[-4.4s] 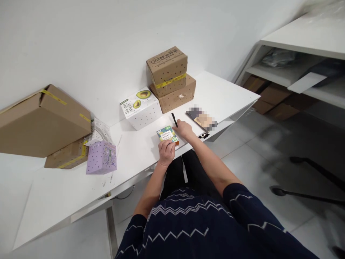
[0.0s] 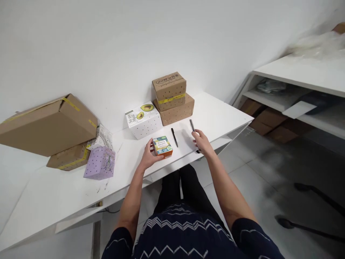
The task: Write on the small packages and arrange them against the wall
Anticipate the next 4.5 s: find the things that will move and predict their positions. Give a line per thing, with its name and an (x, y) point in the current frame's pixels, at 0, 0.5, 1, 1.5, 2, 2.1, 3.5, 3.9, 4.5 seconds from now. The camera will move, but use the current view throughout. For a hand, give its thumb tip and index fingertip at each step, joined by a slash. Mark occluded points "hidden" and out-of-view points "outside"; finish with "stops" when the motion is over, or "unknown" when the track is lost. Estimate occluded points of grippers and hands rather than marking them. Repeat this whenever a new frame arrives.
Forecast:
smartphone: (195, 135) (190, 135) (189, 140) stops
small orange and green box: (162, 147) (140, 111) (141, 107) stops
purple dotted box: (100, 163) (100, 163) (100, 163) (112, 164) (168, 151) (172, 151) (162, 157) (159, 150) (160, 142)
left hand: (163, 155)/(151, 138) (143, 115)/(127, 106) (115, 155)/(103, 152) (107, 172)/(99, 170) (158, 165)/(151, 154) (164, 168)/(155, 154) (159, 164)/(150, 152) (150, 156)/(151, 151) (155, 155)/(152, 147)
right hand: (192, 132)/(192, 131) (185, 139)/(189, 132) (196, 136)/(199, 130) (168, 159)/(167, 156) (176, 151)/(180, 131) (180, 153)/(184, 129) (181, 161)/(171, 151) (169, 154)/(168, 144) (170, 149)/(172, 142)

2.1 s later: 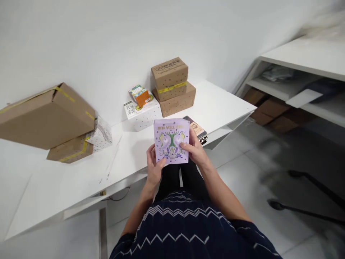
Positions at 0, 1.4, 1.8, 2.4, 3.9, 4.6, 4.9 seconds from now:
black pen: (174, 128) (174, 128) (174, 128) (174, 128) (174, 128) (181, 124) (190, 117)
purple dotted box: (172, 142) (162, 148) (159, 141) (160, 133) (155, 140) (152, 141) (157, 139)
left hand: (164, 159)/(154, 145) (159, 155)/(150, 144) (149, 147)/(151, 143) (154, 146)/(151, 139) (156, 146)/(147, 129) (151, 150)/(135, 134) (154, 149)/(141, 132)
right hand: (180, 143)/(184, 119) (181, 152)/(171, 142) (168, 145)/(167, 135) (170, 140)/(171, 133) (174, 136)/(173, 134) (178, 128)/(182, 131) (181, 118)/(183, 120)

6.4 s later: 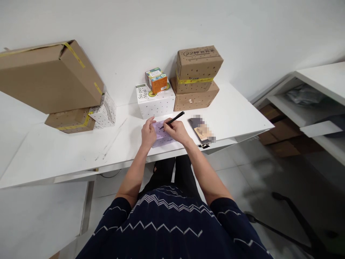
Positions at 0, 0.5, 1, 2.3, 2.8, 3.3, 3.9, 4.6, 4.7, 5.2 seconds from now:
black pen: (172, 120) (193, 116) (183, 130) stops
smartphone: (202, 129) (202, 129) (202, 127) (172, 144) (169, 142) (169, 142) (185, 136) (199, 127) (199, 126) (202, 127)
purple dotted box: (162, 133) (166, 132) (165, 131) hidden (177, 126) (177, 126) (162, 129) (164, 131) (165, 131) (122, 125)
right hand: (165, 125)/(164, 129) (186, 120)/(186, 123) (190, 128)/(197, 123) (179, 134)/(160, 133) (177, 133)/(158, 132) (177, 133)/(157, 132) (195, 130)/(179, 128) (194, 127)/(200, 120) (193, 127)/(200, 120) (197, 131)/(195, 128)

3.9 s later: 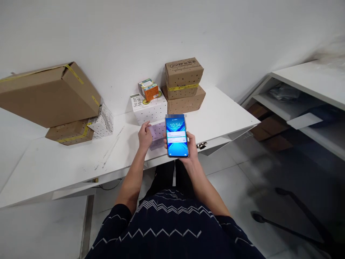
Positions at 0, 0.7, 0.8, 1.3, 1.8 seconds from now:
smartphone: (176, 136) (192, 128) stops
purple dotted box: (158, 134) (160, 136) (160, 135) (120, 133) (124, 114)
left hand: (147, 128)/(149, 122) (156, 141)/(146, 125) (155, 146)/(146, 127) (121, 139)/(108, 135) (128, 116)/(117, 115)
right hand: (186, 131)/(172, 131) (188, 129)/(193, 123) (187, 129)/(193, 123) (190, 132)/(188, 130) (183, 134)/(181, 134)

